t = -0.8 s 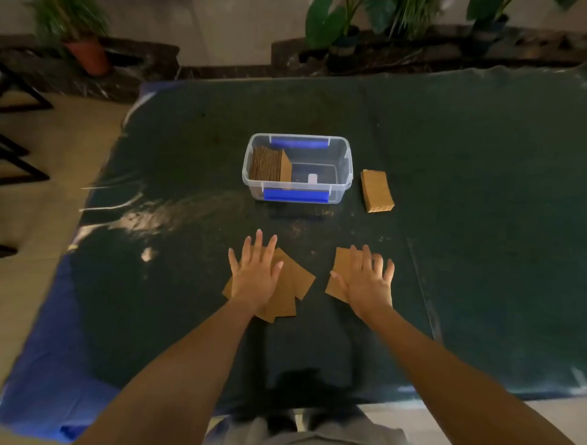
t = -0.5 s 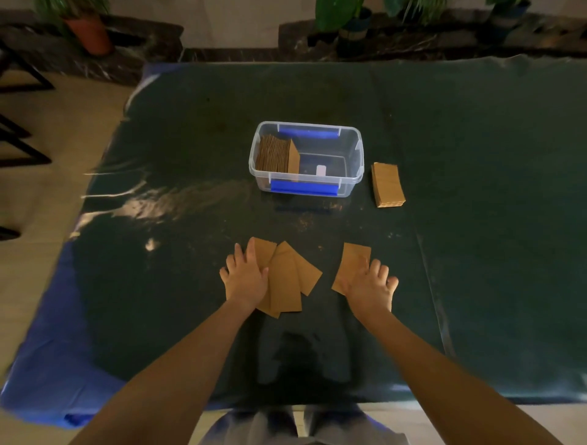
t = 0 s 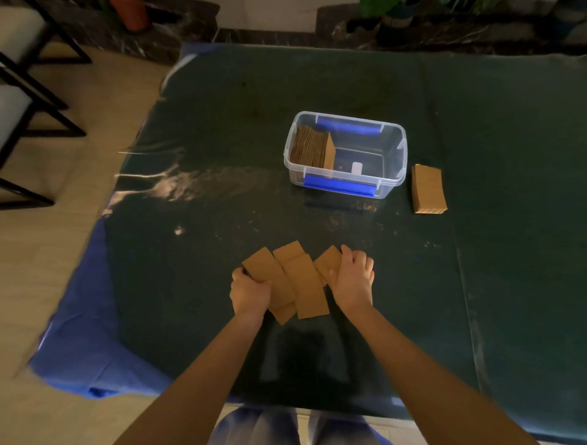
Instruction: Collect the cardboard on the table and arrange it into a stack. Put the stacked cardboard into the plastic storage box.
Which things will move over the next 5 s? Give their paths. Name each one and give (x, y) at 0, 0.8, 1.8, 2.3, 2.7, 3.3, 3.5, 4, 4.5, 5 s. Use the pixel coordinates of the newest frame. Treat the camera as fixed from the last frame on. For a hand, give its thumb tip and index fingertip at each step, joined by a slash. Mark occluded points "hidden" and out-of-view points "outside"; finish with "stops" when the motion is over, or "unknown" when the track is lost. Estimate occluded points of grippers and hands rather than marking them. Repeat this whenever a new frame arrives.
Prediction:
bunch of brown cardboard pieces: (286, 281) (292, 279) (443, 166) (432, 174) (419, 205) (358, 236) (357, 235) (359, 238) (363, 236) (385, 136)
neat brown cardboard stack: (428, 189) (428, 189) (428, 189) (433, 205) hidden hidden hidden hidden hidden hidden
left hand: (266, 282)/(243, 269) (279, 281)/(257, 266) (442, 167)/(433, 167) (439, 178)/(425, 176) (401, 217)/(404, 181) (349, 261)/(331, 204) (353, 256)/(331, 207) (345, 253)/(335, 231) (350, 252)/(342, 233) (383, 153)/(370, 150)
right hand: (334, 268)/(346, 246) (298, 271)/(316, 257) (454, 168)/(456, 165) (443, 179)/(446, 175) (427, 207)/(434, 167) (371, 245)/(381, 209) (366, 246)/(379, 210) (384, 240)/(381, 218) (391, 234)/(387, 222) (393, 129)/(385, 122)

